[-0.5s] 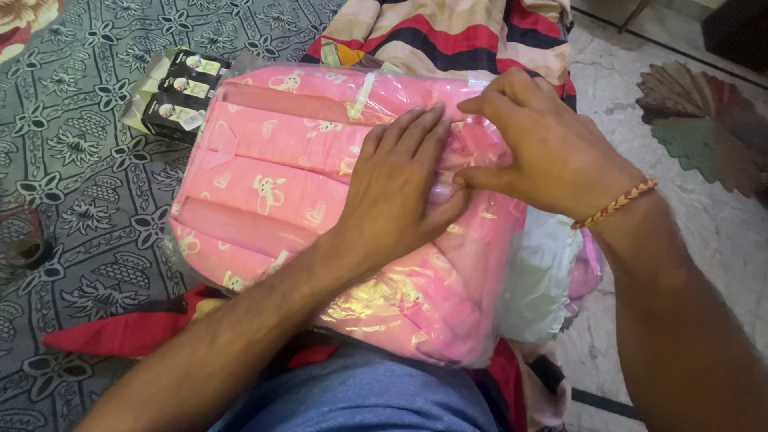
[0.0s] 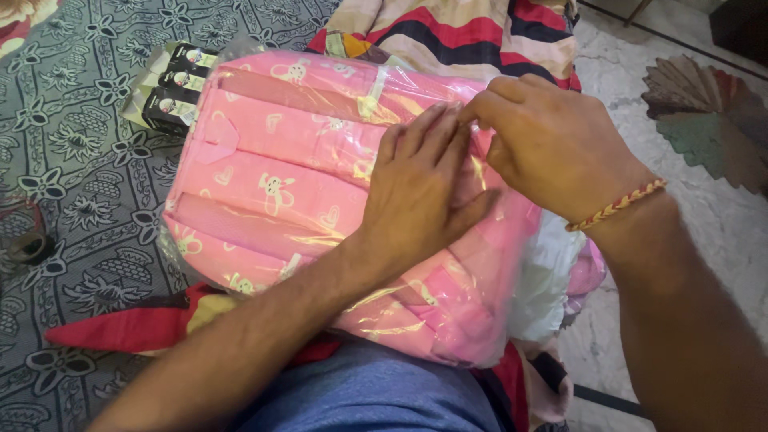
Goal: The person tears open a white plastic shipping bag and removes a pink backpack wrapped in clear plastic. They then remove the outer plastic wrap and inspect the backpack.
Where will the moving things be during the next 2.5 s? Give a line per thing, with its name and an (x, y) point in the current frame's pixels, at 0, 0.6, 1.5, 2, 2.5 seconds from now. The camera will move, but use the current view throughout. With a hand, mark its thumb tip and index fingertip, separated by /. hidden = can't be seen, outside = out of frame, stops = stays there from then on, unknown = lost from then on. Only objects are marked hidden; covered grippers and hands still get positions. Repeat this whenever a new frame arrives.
left hand: (494, 197)/(464, 125) (501, 210)/(454, 118) (495, 208)/(460, 120) (492, 204)/(453, 116) (484, 183)/(446, 102)
right hand: (499, 140)/(472, 119) (499, 167)/(494, 126) (489, 126)/(505, 117) (534, 103)/(554, 102) (627, 120)/(659, 97)

